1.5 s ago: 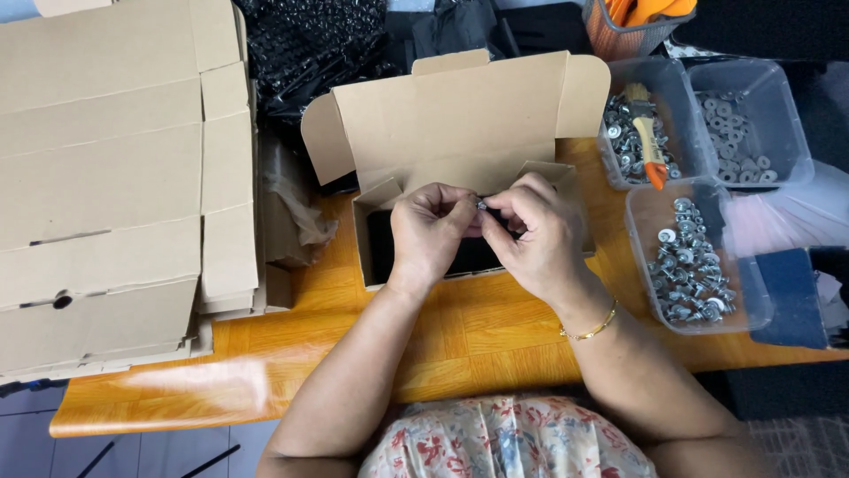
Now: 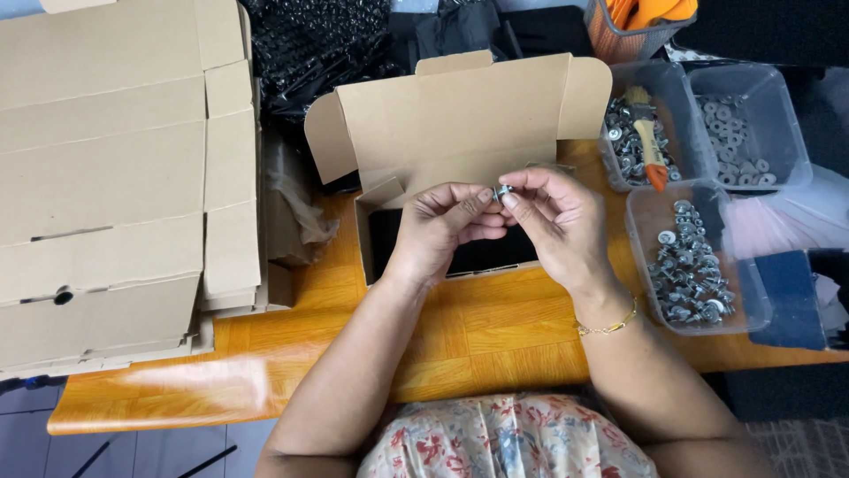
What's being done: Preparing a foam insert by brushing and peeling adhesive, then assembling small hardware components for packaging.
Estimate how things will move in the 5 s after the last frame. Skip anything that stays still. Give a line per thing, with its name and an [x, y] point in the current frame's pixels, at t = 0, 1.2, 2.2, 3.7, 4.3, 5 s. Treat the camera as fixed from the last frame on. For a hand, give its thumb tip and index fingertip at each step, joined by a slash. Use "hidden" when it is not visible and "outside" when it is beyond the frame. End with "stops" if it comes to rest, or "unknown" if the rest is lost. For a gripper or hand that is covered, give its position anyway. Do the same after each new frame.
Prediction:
right hand: [508, 192]/[506, 175] [503, 200]/[500, 188] [496, 203]/[495, 181] [488, 205]/[493, 186] stops

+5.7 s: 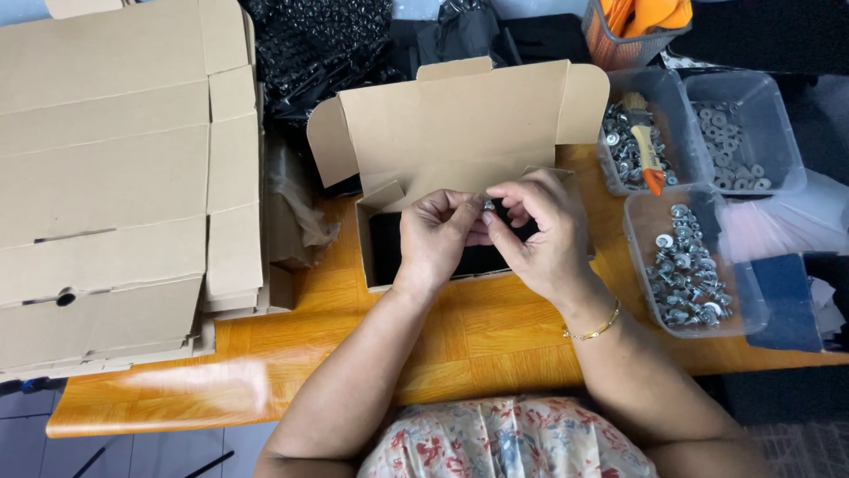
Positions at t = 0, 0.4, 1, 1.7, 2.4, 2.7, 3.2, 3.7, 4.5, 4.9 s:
right hand: [488, 208]/[490, 192] [491, 206]/[490, 192] [488, 205]/[497, 195] [498, 197]/[501, 193] [506, 200]/[509, 192] [502, 204]/[508, 188] [511, 202]/[514, 188] [507, 201]/[508, 190] [506, 199]/[507, 191] [505, 199]/[506, 198]

